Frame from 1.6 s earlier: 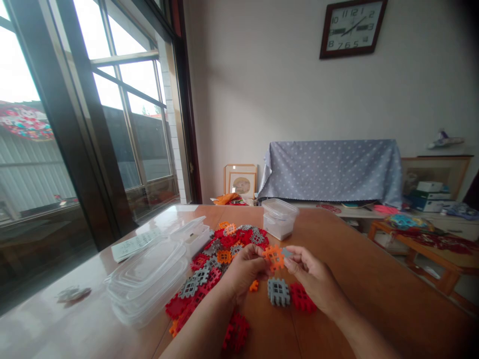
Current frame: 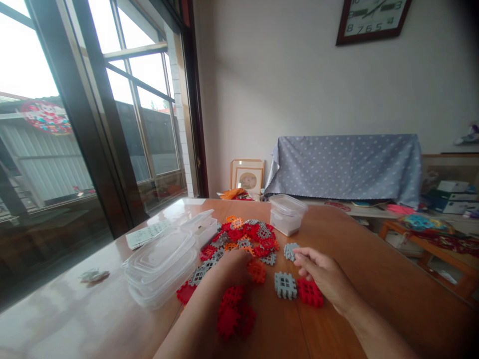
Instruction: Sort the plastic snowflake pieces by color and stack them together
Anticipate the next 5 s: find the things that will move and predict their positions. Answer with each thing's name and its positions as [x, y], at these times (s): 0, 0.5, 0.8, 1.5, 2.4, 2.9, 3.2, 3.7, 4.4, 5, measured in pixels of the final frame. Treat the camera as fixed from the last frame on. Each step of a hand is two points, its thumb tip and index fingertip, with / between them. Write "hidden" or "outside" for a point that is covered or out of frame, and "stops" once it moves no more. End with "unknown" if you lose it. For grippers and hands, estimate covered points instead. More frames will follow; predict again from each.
orange snowflake piece: hidden hidden hidden hidden [233, 228] [283, 257] [287, 258] [286, 253] [259, 266] [259, 268]
left hand: [248, 278]/[251, 272] [251, 284]/[258, 268] [254, 284]/[259, 270] [229, 247]/[229, 244] [233, 233]/[233, 239] [278, 247]/[275, 258] [282, 250]/[281, 252] [278, 266]/[280, 244] [254, 279]/[259, 266] [256, 282]/[260, 264]
right hand: [298, 254]/[293, 253] [300, 254]/[294, 252] [299, 254]/[294, 253] [301, 255]/[295, 253] [302, 253]/[296, 251] [300, 252]/[291, 256] [297, 257]/[293, 264] [296, 255]/[290, 260] [298, 254]/[294, 262] [299, 253]/[295, 261]

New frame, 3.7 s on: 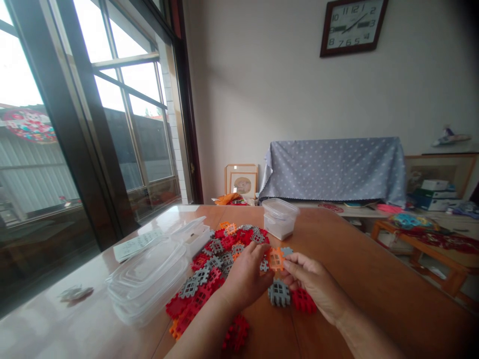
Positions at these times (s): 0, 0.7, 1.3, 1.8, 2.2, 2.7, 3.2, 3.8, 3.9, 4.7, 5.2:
orange snowflake piece: [276, 259] [251, 273] [251, 276] [251, 276] [254, 276] [252, 277] [252, 277] [252, 277] [252, 277] hidden hidden
orange snowflake piece: hidden hidden hidden hidden hidden hidden [241, 259] [241, 238] [252, 239] [282, 252] [280, 261]
left hand: [270, 272]/[271, 250] [247, 287]/[252, 273] [249, 290]/[254, 271] [247, 290]/[252, 273] [248, 289]/[252, 274] [244, 281]/[248, 264] [238, 268]/[240, 253] [245, 249]/[239, 229] [256, 252]/[249, 229] [277, 272]/[275, 243] [271, 274]/[275, 249]
right hand: [286, 260]/[282, 266] [289, 259]/[285, 267] [290, 258]/[286, 267] [290, 259]/[286, 267] [290, 259]/[286, 266] [291, 258]/[287, 265] [292, 257]/[287, 266] [291, 257]/[286, 265] [291, 256]/[285, 262] [296, 251]/[291, 262] [291, 255]/[289, 268]

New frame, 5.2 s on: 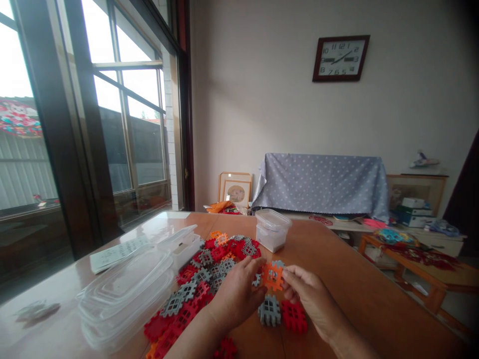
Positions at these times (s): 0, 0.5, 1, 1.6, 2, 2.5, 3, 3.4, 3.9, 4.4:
orange snowflake piece: [273, 277] [242, 278] [241, 290] stops
gray snowflake piece: hidden hidden hidden hidden hidden hidden [259, 262] [272, 274] [275, 286] [273, 290]
left hand: [263, 291]/[268, 264] [237, 295]/[238, 276] [236, 307]/[236, 288] [219, 273]/[227, 265] [224, 279]/[227, 272] [222, 259]/[223, 260] [264, 272]/[256, 272] [282, 293]/[276, 290] [264, 299]/[270, 272] [268, 309]/[267, 283]
right hand: [284, 270]/[282, 284] [284, 271]/[280, 280] [285, 270]/[280, 279] [286, 271]/[283, 280] [285, 271]/[281, 280] [285, 271]/[280, 279] [281, 273]/[275, 276] [283, 272]/[277, 279] [283, 273]/[279, 281] [283, 273]/[279, 277]

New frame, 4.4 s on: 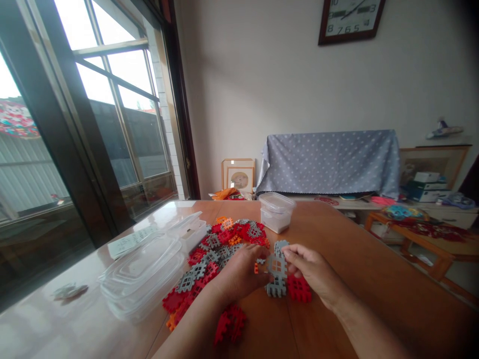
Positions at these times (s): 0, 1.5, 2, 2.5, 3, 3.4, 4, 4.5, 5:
gray snowflake piece: [277, 266] [274, 281] stops
gray snowflake piece: hidden hidden hidden [225, 236] [257, 250] [265, 252] [254, 239] [271, 252] [277, 247]
gray snowflake piece: hidden hidden hidden [232, 239] [273, 250] [283, 253] [304, 241] [287, 269] [292, 268]
left hand: [272, 283]/[270, 260] [223, 254]/[223, 253] [223, 254]/[225, 257] [223, 239]/[225, 240] [265, 250]/[271, 248] [262, 241]/[270, 249] [257, 240]/[254, 238] [273, 255]/[262, 252] [277, 264]/[270, 250]
right hand: [286, 250]/[282, 255] [288, 250]/[285, 256] [288, 250]/[284, 257] [287, 250]/[284, 257] [284, 251]/[276, 250] [286, 250]/[283, 254] [304, 239]/[301, 236] [282, 254]/[277, 256] [286, 249]/[284, 256]

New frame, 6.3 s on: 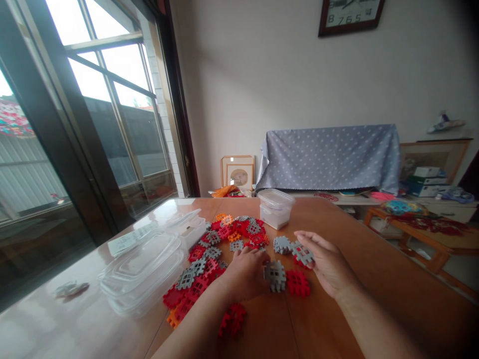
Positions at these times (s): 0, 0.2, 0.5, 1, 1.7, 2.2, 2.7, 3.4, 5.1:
gray snowflake piece: [302, 254] [302, 254] [301, 254] [287, 260] [276, 246] [263, 236] [242, 230] [258, 246] hidden
left hand: [268, 286]/[272, 269] [268, 288]/[272, 272] [269, 282]/[274, 261] [284, 261]/[277, 258] [275, 257]/[266, 243] [260, 250]/[255, 235] [241, 242]/[235, 232] [255, 259]/[254, 246] [222, 250]/[225, 247]
right hand: [299, 236]/[296, 236] [299, 236]/[296, 237] [300, 235]/[294, 236] [289, 240]/[280, 239] [284, 247]/[279, 243] [297, 236]/[292, 235] [298, 235]/[295, 239] [297, 237]/[293, 241] [301, 235]/[297, 239]

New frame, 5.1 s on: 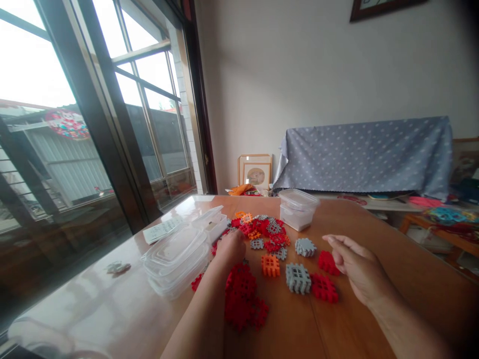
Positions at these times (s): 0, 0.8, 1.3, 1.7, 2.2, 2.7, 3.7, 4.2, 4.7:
gray snowflake piece: hidden hidden [264, 225] [296, 241] [301, 247] [296, 270] stops
left hand: [244, 245]/[247, 243] [254, 253]/[253, 252] [266, 230]/[261, 236] [284, 239]/[284, 244] [290, 243]/[288, 247] [282, 246]/[280, 247] [238, 249]/[238, 242] [237, 249]/[238, 242] [236, 239]/[238, 237]
right hand: [331, 237]/[325, 241] [328, 238]/[323, 243] [327, 237]/[322, 244] [305, 258]/[307, 228] [306, 261]/[303, 236] [302, 283]/[296, 254] [302, 262]/[298, 252] [302, 260]/[297, 253] [304, 258]/[299, 252]

